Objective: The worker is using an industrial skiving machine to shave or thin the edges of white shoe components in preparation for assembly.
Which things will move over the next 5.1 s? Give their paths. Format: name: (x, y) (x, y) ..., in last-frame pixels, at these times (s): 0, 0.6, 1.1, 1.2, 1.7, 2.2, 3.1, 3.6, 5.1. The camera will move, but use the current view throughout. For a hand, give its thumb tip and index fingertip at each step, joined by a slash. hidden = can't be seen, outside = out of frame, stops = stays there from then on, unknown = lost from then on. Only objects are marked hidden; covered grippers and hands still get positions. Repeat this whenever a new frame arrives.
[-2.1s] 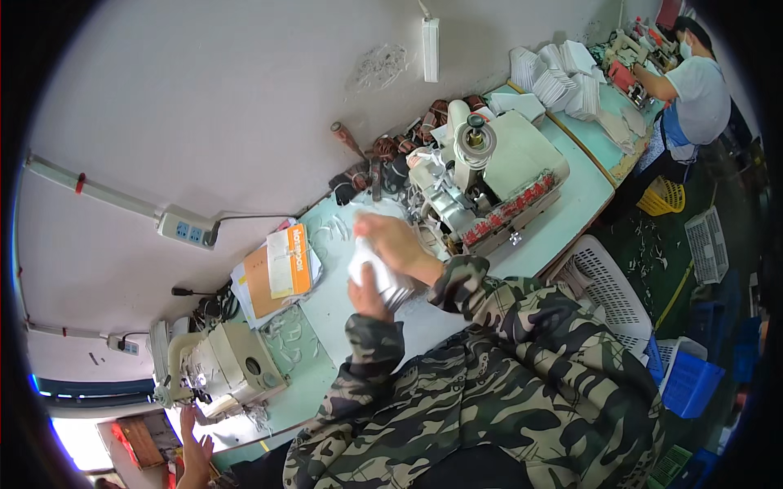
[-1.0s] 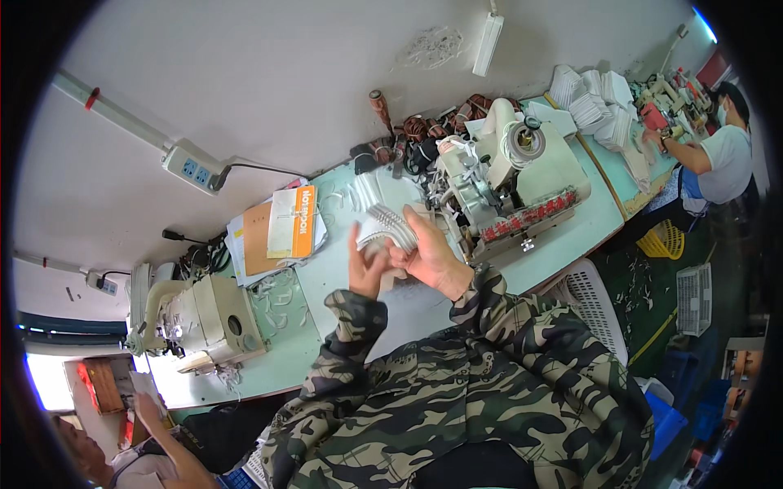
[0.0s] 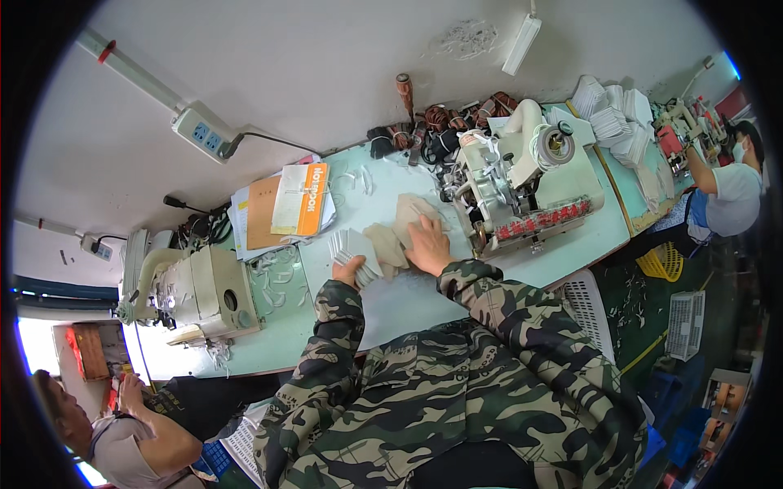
stack of white and beige shoe pieces: (354, 253) (368, 248) (373, 247) (361, 250) (348, 249) (349, 248) (359, 246) (368, 238) (359, 251)
left hand: (360, 259)/(357, 242) (381, 261)/(379, 247) (384, 260)/(379, 241) (367, 260)/(364, 242) (358, 256)/(357, 236) (358, 249)/(358, 239) (369, 249)/(366, 238) (379, 251)/(372, 239) (362, 266)/(360, 262)
right hand: (411, 253)/(413, 230) (385, 271)/(387, 241) (410, 256)/(412, 252) (410, 242)/(416, 249) (384, 245)/(384, 245) (372, 270)/(377, 261) (385, 262)/(383, 263) (389, 257)/(394, 260) (371, 278)/(369, 259)

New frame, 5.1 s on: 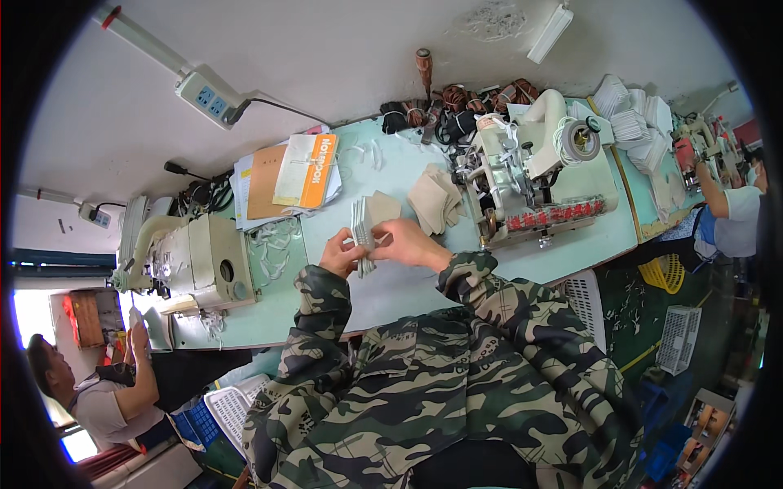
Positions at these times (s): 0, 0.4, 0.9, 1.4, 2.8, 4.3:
stack of white and beige shoe pieces: (362, 230) (368, 227) (371, 229) (372, 232) (346, 230) (375, 223)
left hand: (363, 246)/(362, 241) (370, 243)/(373, 228) (374, 242)/(372, 228) (377, 244)/(378, 232) (352, 241)/(358, 229) (378, 238)/(380, 230)
right hand: (372, 258)/(371, 239) (384, 251)/(378, 233) (385, 251)/(376, 235) (388, 251)/(381, 237) (393, 223)/(393, 212) (391, 251)/(380, 233)

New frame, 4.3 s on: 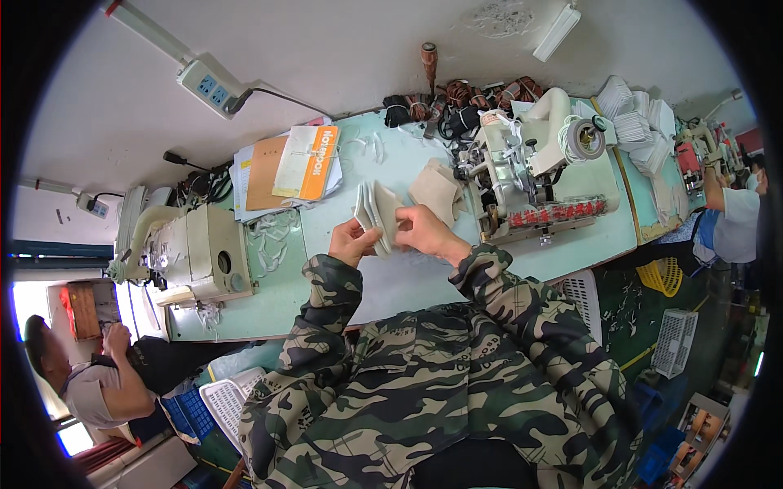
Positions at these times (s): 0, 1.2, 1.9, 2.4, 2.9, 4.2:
stack of white and beige shoe pieces: (374, 215) (380, 218) (381, 216) (380, 221) (386, 220) (340, 225)
left hand: (378, 231)/(379, 222) (385, 231)/(385, 226) (385, 229)/(384, 229) (387, 235)/(383, 234) (387, 241)/(386, 235) (344, 234)/(343, 229)
right hand: (391, 244)/(380, 225) (395, 244)/(389, 232) (401, 241)/(392, 230) (396, 245)/(390, 236) (396, 242)/(391, 235) (386, 216)/(398, 190)

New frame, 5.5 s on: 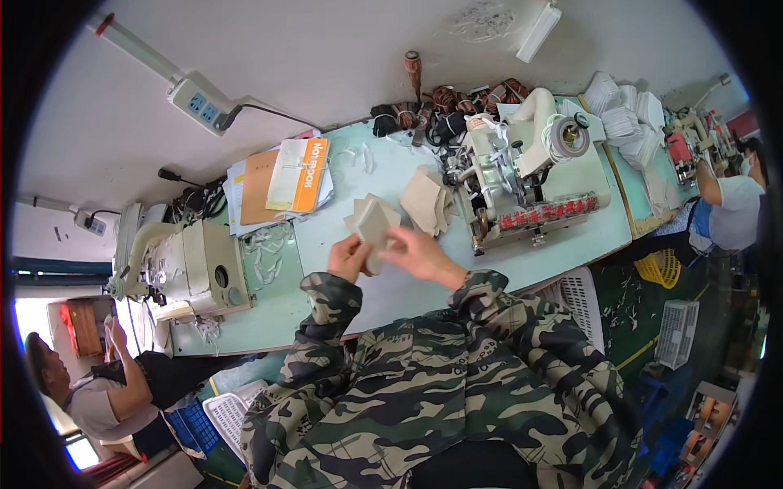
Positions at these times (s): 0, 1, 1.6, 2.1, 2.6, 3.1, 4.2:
stack of white and beige shoe pieces: (372, 227) (354, 227) (364, 221) (365, 218) (371, 224) (378, 223) (358, 217)
left hand: (364, 240)/(368, 241) (358, 234)/(358, 247) (376, 242)/(376, 246) (381, 244)/(379, 245) (381, 247)/(381, 250) (384, 252)/(383, 253) (360, 244)/(348, 245)
right hand: (387, 247)/(395, 231) (368, 257)/(370, 250) (382, 251)/(377, 255) (385, 251)/(387, 249) (391, 248)/(387, 257) (395, 252)/(390, 261) (436, 218)/(449, 205)

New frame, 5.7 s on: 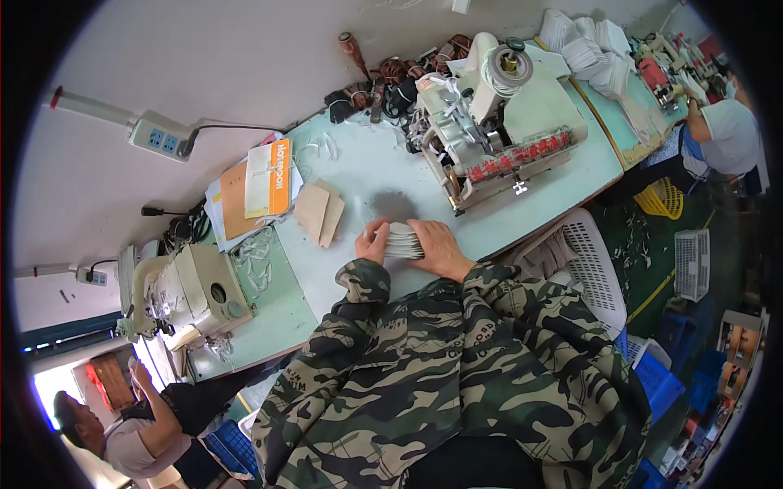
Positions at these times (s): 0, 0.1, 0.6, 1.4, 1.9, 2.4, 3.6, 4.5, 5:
pile of beige shoe pieces: (404, 241) (407, 241) (417, 247) (412, 195) stops
white shoe piece with beige back: hidden hidden hidden hidden hidden hidden (515, 80) (534, 96) (534, 96)
white shoe piece with beige back: hidden hidden hidden hidden hidden hidden hidden (455, 173) (478, 169)
left hand: (386, 228)/(385, 220) (385, 224)/(390, 219) (408, 234)/(404, 219) (395, 210)/(382, 191) (410, 209)/(398, 193) (414, 208)/(401, 192) (396, 203)/(383, 194) (453, 159)/(446, 163) (473, 150)/(465, 153)
right hand: (411, 259)/(411, 223) (414, 261)/(413, 223) (428, 259)/(427, 231) (504, 170)/(503, 156) (511, 132)/(507, 123) (513, 128)/(511, 120) (540, 104)/(538, 92) (502, 157)/(498, 141) (500, 156)/(490, 137)

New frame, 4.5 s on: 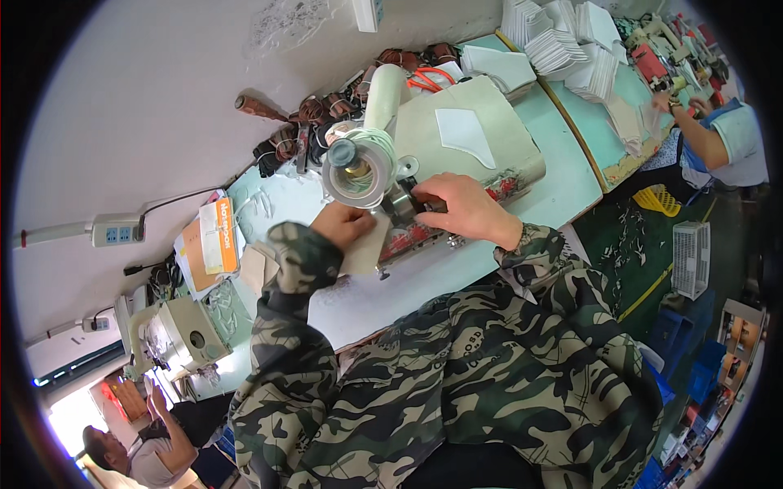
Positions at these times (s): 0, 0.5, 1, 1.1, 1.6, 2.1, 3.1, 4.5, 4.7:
white shoe piece with beige back: (366, 246) (391, 239) (463, 132) (463, 132) (463, 132) hidden hidden hidden hidden
white shoe piece with beige back: hidden hidden hidden (337, 256) (395, 235) (463, 123) hidden hidden hidden
white shoe piece with beige back: hidden hidden hidden hidden hidden hidden (360, 261) (457, 131) hidden
white shoe piece with beige back: hidden hidden hidden hidden hidden hidden hidden (416, 226) (466, 129)
left hand: (373, 219)/(370, 221) (390, 211)/(385, 211) (326, 252)/(323, 244) (331, 249)/(332, 245) (382, 218)/(381, 220) (335, 250)/(326, 240) (359, 241)/(358, 240) (343, 204)/(347, 201) (336, 251)/(327, 231)
right hand: (423, 218)/(421, 197) (425, 213)/(416, 188) (454, 191)/(453, 170) (454, 193)/(453, 173) (426, 205)/(416, 186) (460, 181)/(459, 160) (429, 210)/(427, 185) (424, 202)/(411, 181) (473, 174)/(466, 135)

